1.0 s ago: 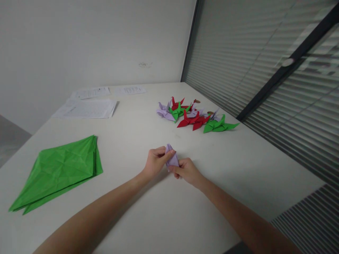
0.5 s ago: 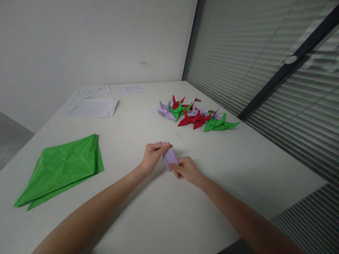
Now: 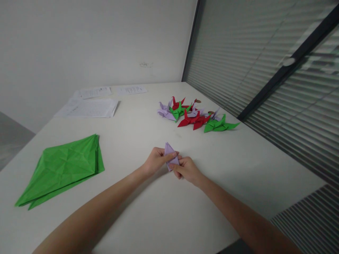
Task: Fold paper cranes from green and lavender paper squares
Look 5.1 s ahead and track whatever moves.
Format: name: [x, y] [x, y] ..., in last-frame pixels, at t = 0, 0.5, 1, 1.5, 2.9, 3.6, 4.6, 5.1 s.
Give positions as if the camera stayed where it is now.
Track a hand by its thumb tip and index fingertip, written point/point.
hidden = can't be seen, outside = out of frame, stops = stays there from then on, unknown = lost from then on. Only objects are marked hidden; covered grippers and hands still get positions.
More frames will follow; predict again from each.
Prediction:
lavender paper crane: [171, 157] [170, 157] [170, 158] [177, 150] [174, 147] [174, 149] [174, 152] [176, 149]
left hand: [178, 154]/[179, 159] [174, 148]/[176, 152] [172, 143]/[176, 150] [175, 152]/[173, 146] [178, 159]/[174, 158] [176, 153]/[173, 151] [176, 155]/[171, 146] [177, 156]/[172, 148]
right hand: [167, 164]/[177, 175] [167, 164]/[175, 174] [173, 159]/[176, 176] [181, 150]/[177, 163] [175, 156]/[176, 153] [178, 154]/[178, 143] [176, 154]/[177, 150] [179, 152]/[182, 146]

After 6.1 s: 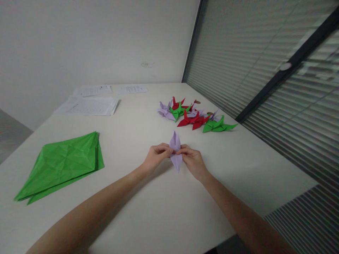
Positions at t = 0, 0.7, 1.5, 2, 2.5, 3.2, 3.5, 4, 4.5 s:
left hand: [174, 151]/[175, 153] [176, 154]/[171, 147] [176, 155]/[171, 145] [173, 154]/[167, 141] [176, 153]/[171, 147] [175, 152]/[170, 146] [174, 153]/[173, 148] [172, 150]/[172, 151] [176, 156]/[174, 142]
right hand: [178, 154]/[177, 155] [176, 153]/[181, 144] [174, 154]/[178, 157] [174, 153]/[181, 157] [177, 152]/[174, 152] [178, 151]/[180, 147] [178, 152]/[180, 149] [178, 153]/[176, 153] [177, 152]/[179, 143]

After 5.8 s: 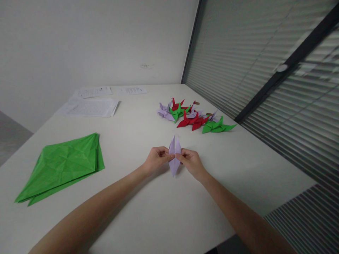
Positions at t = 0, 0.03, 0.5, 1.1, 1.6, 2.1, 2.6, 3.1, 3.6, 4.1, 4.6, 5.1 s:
lavender paper crane: [175, 155] [175, 155] [167, 161] [168, 167] [167, 165] [166, 165] [165, 165] [165, 164] [165, 165] [167, 165] [170, 167] [172, 168]
left hand: [177, 155]/[173, 156] [177, 155]/[173, 155] [174, 152]/[172, 154] [182, 161]/[177, 162] [181, 160]/[176, 162] [179, 154]/[177, 154] [179, 153]/[177, 155] [178, 152]/[177, 154] [179, 155]/[177, 156] [180, 156]/[178, 155] [180, 156]/[178, 157] [180, 157]/[179, 161]
right hand: [175, 154]/[182, 161] [175, 154]/[182, 161] [180, 151]/[176, 153] [179, 158]/[182, 156] [181, 159]/[180, 160] [180, 155]/[177, 156] [179, 156]/[181, 159] [178, 153]/[178, 156] [179, 155]/[181, 158] stops

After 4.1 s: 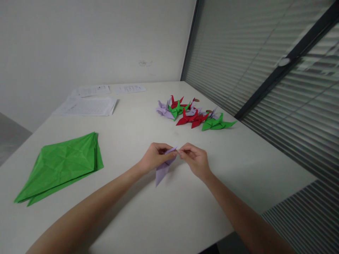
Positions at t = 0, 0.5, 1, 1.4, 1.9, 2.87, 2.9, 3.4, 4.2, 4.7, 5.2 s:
lavender paper crane: [165, 164] [169, 165] [171, 166] [170, 168] [171, 165] [170, 156] [171, 155] [170, 148] [178, 153] stops
left hand: [178, 154]/[177, 154] [179, 154]/[177, 155] [179, 155]/[178, 159] [179, 158]/[177, 162] [179, 157]/[175, 161] [176, 150]/[172, 145] [175, 149]/[170, 143] [175, 149]/[172, 156] [180, 157]/[174, 166] stops
right hand: [179, 151]/[179, 154] [178, 151]/[180, 153] [177, 152]/[180, 155] [178, 152]/[181, 157] [181, 149]/[181, 155] [181, 147]/[182, 150] [182, 146]/[183, 149] [191, 142]/[185, 141] [178, 148]/[176, 151] [181, 145]/[180, 150] [185, 143]/[184, 147]

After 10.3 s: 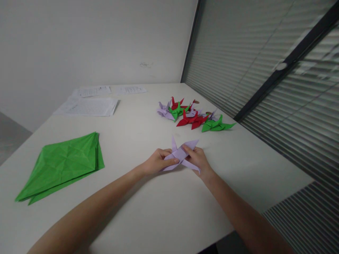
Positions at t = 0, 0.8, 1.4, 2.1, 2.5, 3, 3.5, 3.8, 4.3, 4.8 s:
lavender paper crane: [180, 155] [175, 150] [174, 150] [175, 149] [175, 148] [177, 147] [182, 149] [183, 149] [180, 143] [178, 141]
left hand: [180, 161]/[175, 167] [164, 139]/[168, 148] [166, 151]/[167, 151] [165, 150]/[166, 148] [162, 152]/[166, 150] [162, 151]/[166, 148] [171, 159]/[173, 158] [172, 160]/[173, 160] [160, 144]/[160, 143] [159, 143]/[158, 142]
right hand: [182, 145]/[181, 149] [183, 148]/[180, 147] [178, 152]/[177, 151] [180, 149]/[179, 151] [182, 150]/[180, 150] [185, 147]/[183, 148] [188, 145]/[185, 148] [188, 146]/[184, 147] [189, 143]/[187, 144] [189, 144]/[186, 142]

